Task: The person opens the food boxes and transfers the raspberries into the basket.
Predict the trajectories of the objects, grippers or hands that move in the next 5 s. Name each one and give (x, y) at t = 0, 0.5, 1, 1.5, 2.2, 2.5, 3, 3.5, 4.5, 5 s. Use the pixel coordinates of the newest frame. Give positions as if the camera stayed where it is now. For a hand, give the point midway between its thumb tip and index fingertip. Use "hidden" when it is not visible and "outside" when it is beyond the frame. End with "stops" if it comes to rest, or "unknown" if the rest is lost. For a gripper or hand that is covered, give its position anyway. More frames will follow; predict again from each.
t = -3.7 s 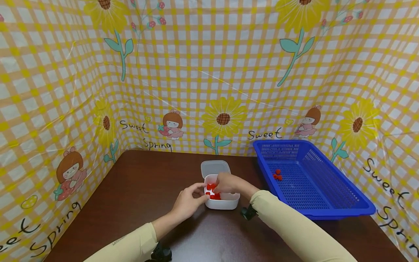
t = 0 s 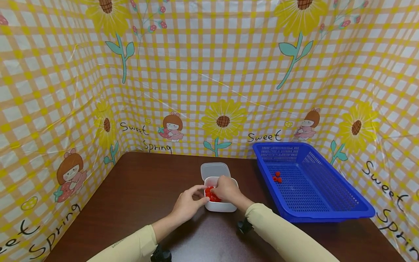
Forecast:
right hand: (226, 191) (225, 193) (224, 193) (224, 192) (222, 186) (226, 179) (237, 167) (255, 159) (280, 160) (285, 164)

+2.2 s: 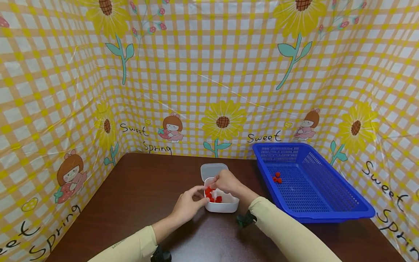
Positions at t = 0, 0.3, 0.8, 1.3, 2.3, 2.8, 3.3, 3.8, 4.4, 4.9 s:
right hand: (222, 187) (226, 180) (237, 168) (255, 159) (280, 160) (285, 165) (273, 161) (260, 158) (243, 165) (234, 173)

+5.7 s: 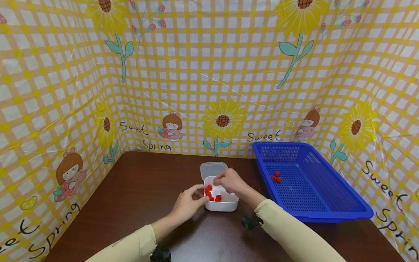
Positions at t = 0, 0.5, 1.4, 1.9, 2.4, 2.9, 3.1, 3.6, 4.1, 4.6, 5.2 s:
right hand: (224, 182) (223, 186) stops

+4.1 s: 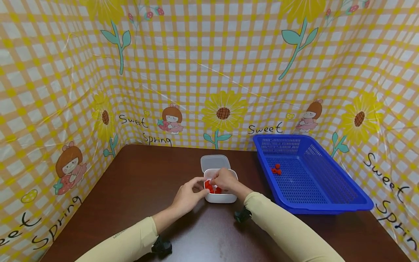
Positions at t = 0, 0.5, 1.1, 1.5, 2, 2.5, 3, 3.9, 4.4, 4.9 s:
red raspberry: (209, 183) (210, 183) (210, 180) (212, 176) (218, 168) (226, 160) (240, 151) (268, 152) (275, 156) (273, 169)
right hand: (222, 183) (223, 183) (224, 181) (226, 176) (232, 168) (239, 160) (253, 151) (281, 151) (288, 157) (288, 160)

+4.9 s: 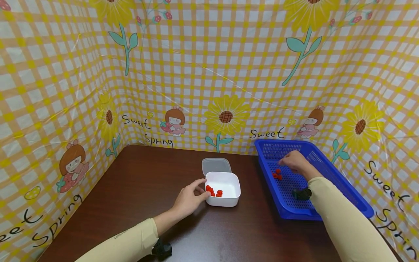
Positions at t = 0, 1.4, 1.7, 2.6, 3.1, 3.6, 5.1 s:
right hand: (289, 165) (251, 160) (243, 165) (228, 174) (225, 177) (222, 180) (221, 187)

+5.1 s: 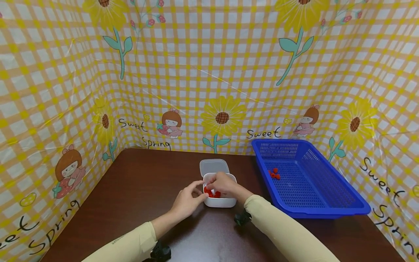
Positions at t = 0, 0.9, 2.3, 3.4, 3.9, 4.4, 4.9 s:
red raspberry: (206, 189) (207, 189) (208, 185) (217, 174) (226, 166) (239, 159) (252, 155)
right hand: (218, 188) (218, 188) (220, 183) (229, 173) (237, 165) (251, 158) (264, 153)

